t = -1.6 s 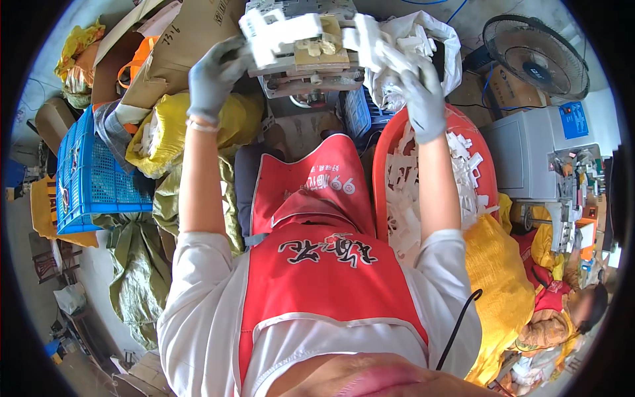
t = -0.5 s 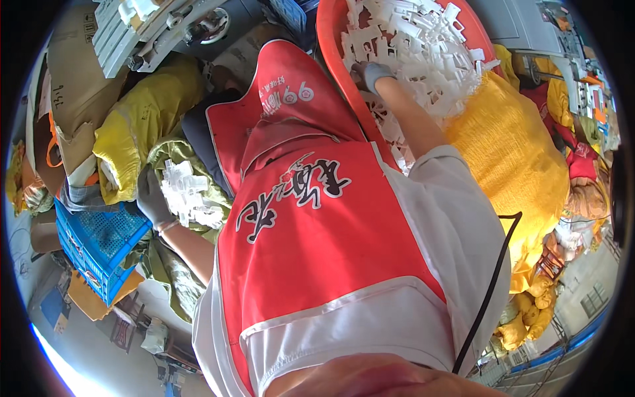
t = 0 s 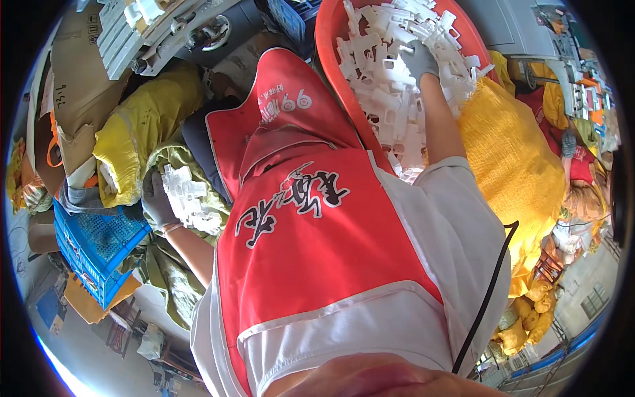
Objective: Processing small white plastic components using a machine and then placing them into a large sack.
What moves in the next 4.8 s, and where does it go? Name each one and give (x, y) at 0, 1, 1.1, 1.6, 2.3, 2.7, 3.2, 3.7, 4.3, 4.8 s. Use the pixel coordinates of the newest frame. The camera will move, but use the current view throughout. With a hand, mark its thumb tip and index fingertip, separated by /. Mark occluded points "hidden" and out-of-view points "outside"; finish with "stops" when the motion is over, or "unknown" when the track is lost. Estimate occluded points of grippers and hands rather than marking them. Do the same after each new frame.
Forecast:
white plastic toy gun shell: (144, 10) (144, 10) outside (101, 92) (180, 191) hidden hidden hidden hidden hidden
white plastic toy gun shell: hidden outside outside outside outside outside outside outside outside (107, 17)
white plastic toy gun shell: hidden hidden hidden hidden hidden hidden hidden (383, 17) outside outside
left hand: (154, 174)/(154, 168) (143, 17)/(131, 8) (144, 20)/(131, 14) (103, 130)/(92, 127) (145, 213)/(144, 211) (155, 172)/(152, 167) (150, 143)/(149, 136) (133, 35)/(118, 24) (143, 18)/(132, 4) (115, 53)/(94, 49)
right hand: (403, 51)/(408, 45) (414, 5)/outside outside outside (375, 50)/(377, 45) (345, 69)/(342, 59) (373, 72)/(374, 60) (401, 41)/(401, 24) outside outside

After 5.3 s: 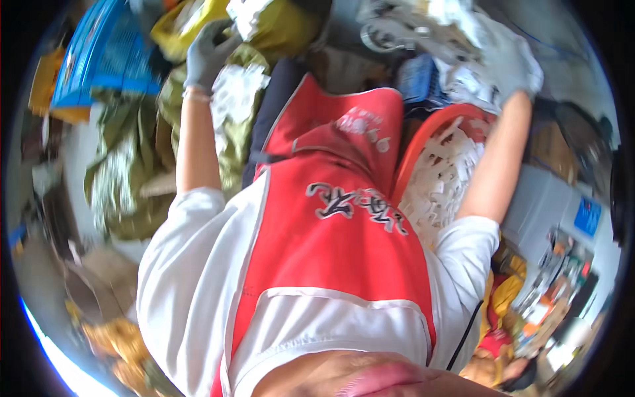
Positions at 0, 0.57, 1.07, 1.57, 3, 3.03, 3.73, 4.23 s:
white plastic toy gun shell: (248, 14) (236, 93) hidden hidden hidden hidden hidden hidden
white plastic toy gun shell: (456, 16) (441, 11) (441, 11) (441, 11) (250, 17) (243, 25) hidden hidden
white plastic toy gun shell: hidden hidden hidden hidden (432, 9) (429, 10) outside outside
left hand: (235, 41)/(227, 29) (225, 96)/(221, 89) (261, 67)/(254, 63) (256, 74)/(258, 61) (223, 42)/(219, 34) (217, 51)/(214, 44) (239, 74)/(238, 67) (319, 75)/(323, 64)
right hand: (474, 36)/(478, 11) (452, 132)/(454, 124) (455, 189)/(457, 184) (434, 176)/(440, 176) (475, 38)/(477, 20) (483, 40)/(484, 23) (414, 157)/(422, 147) (470, 150)/(469, 141)

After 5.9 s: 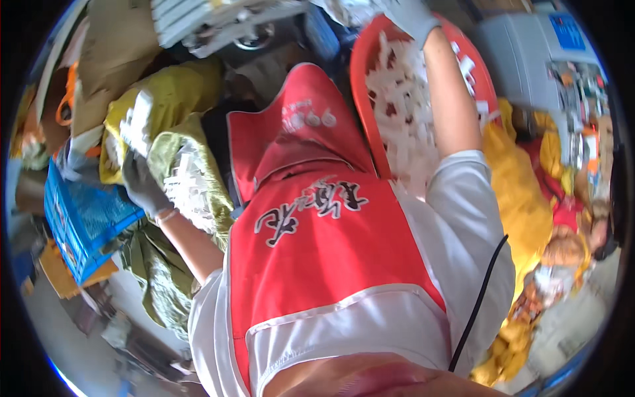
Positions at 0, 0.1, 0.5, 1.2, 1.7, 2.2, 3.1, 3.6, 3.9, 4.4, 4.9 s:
white plastic toy gun shell: (137, 121) (143, 141) (155, 172) (191, 160) hidden hidden hidden hidden hidden hidden hidden
white plastic toy gun shell: hidden outside outside outside outside (133, 62) hidden hidden hidden hidden hidden
white plastic toy gun shell: hidden hidden hidden hidden (394, 22) outside outside outside outside outside (145, 92)
left hand: (140, 155)/(132, 151) (144, 167)/(138, 163) (154, 187)/(148, 185) (164, 165)/(156, 161) outside (135, 97)/(124, 89) (159, 193)/(153, 190) (159, 147)/(157, 142) (160, 67)/(157, 57) (187, 3)/outside (144, 126)/(136, 118)
right hand: outside (392, 33)/(389, 25) (395, 76)/(395, 72) (402, 93)/(397, 89) (414, 44)/(411, 28) outside (386, 90)/(374, 79) (405, 87)/(399, 72) (405, 98)/(407, 82) outside outside

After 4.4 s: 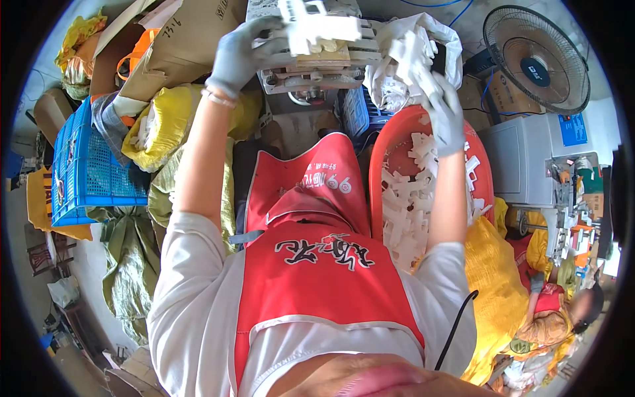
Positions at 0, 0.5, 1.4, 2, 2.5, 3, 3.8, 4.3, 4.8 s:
white plastic toy gun shell: (316, 27) (214, 96) hidden hidden hidden hidden hidden hidden hidden
white plastic toy gun shell: (414, 62) (331, 48) (330, 47) (330, 47) (330, 47) (277, 29) (192, 178) hidden hidden
white plastic toy gun shell: hidden hidden hidden hidden hidden (387, 44) (332, 55) stops
left hand: (280, 43)/(277, 27) (195, 123)/(191, 113) (199, 163)/(198, 158) (226, 121)/(227, 112) (285, 52)/(282, 35) (244, 56)/(240, 42) (168, 183)/(164, 179) (188, 159)/(186, 153) (251, 71)/(249, 57)
right hand: (431, 94)/(431, 78) (374, 50)/(366, 38) (390, 178)/(402, 167) (393, 180)/(403, 169) (401, 173)/(414, 166) (402, 76)/(406, 53) (399, 174)/(402, 166) (393, 180)/(396, 172) (409, 179)/(414, 170)

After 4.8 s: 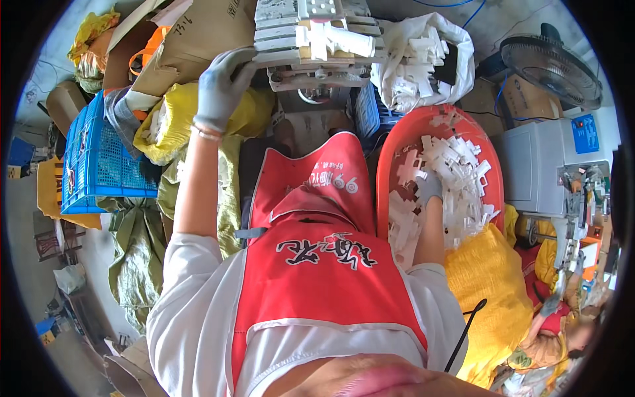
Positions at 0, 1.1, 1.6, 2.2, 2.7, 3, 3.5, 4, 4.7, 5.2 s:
white plastic toy gun shell: (333, 40) (221, 98) (196, 172) hidden hidden hidden hidden hidden hidden hidden
white plastic toy gun shell: hidden (326, 42) (328, 51) (328, 51) (328, 51) (328, 51) (331, 33) (233, 70) (188, 161) hidden
white plastic toy gun shell: hidden hidden hidden hidden hidden (435, 156) (434, 71) (338, 35) (277, 35) (277, 35)
left hand: (254, 66)/(252, 53) (202, 123)/(196, 112) (173, 184)/(169, 180) (195, 165)/(193, 160) (205, 162)/(204, 155) (240, 84)/(240, 72) (304, 39)/(302, 23) (215, 93)/(209, 83) (171, 180)/(166, 176) (192, 162)/(188, 157)
right hand: (418, 179)/(424, 170) (364, 47)/(362, 32) (415, 200)/(419, 195) (421, 190)/(430, 193) (412, 179)/(413, 168) (432, 167)/(440, 158) (440, 99)/(441, 83) (358, 52)/(347, 29) (410, 177)/(413, 171) (392, 185)/(406, 175)

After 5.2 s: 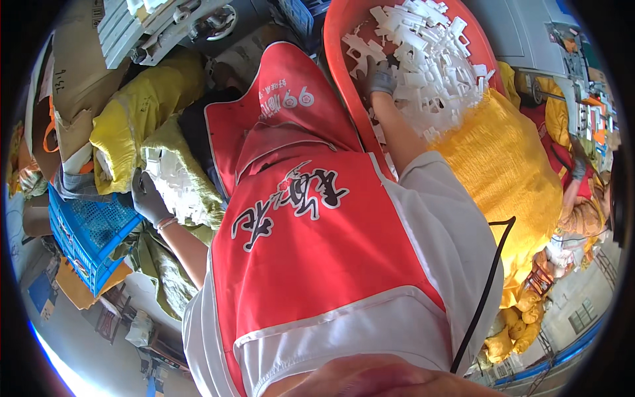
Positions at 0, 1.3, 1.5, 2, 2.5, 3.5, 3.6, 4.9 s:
white plastic toy gun shell: (147, 5) outside (136, 27) (118, 131) (145, 179) hidden hidden hidden
white plastic toy gun shell: hidden outside outside hidden hidden outside outside (147, 175)
white plastic toy gun shell: hidden hidden hidden hidden hidden outside outside (148, 0)
left hand: (144, 175)/(139, 171) (123, 14)/(114, 4) (99, 87)/(91, 82) (120, 166)/(115, 162) (146, 202)/(140, 201) (145, 5)/outside (147, 5)/outside (147, 197)/(139, 194)
right hand: (359, 74)/(370, 58) outside outside outside/(360, 2) (358, 68)/(355, 58) (415, 10)/outside (415, 7)/outside (381, 70)/(382, 67)

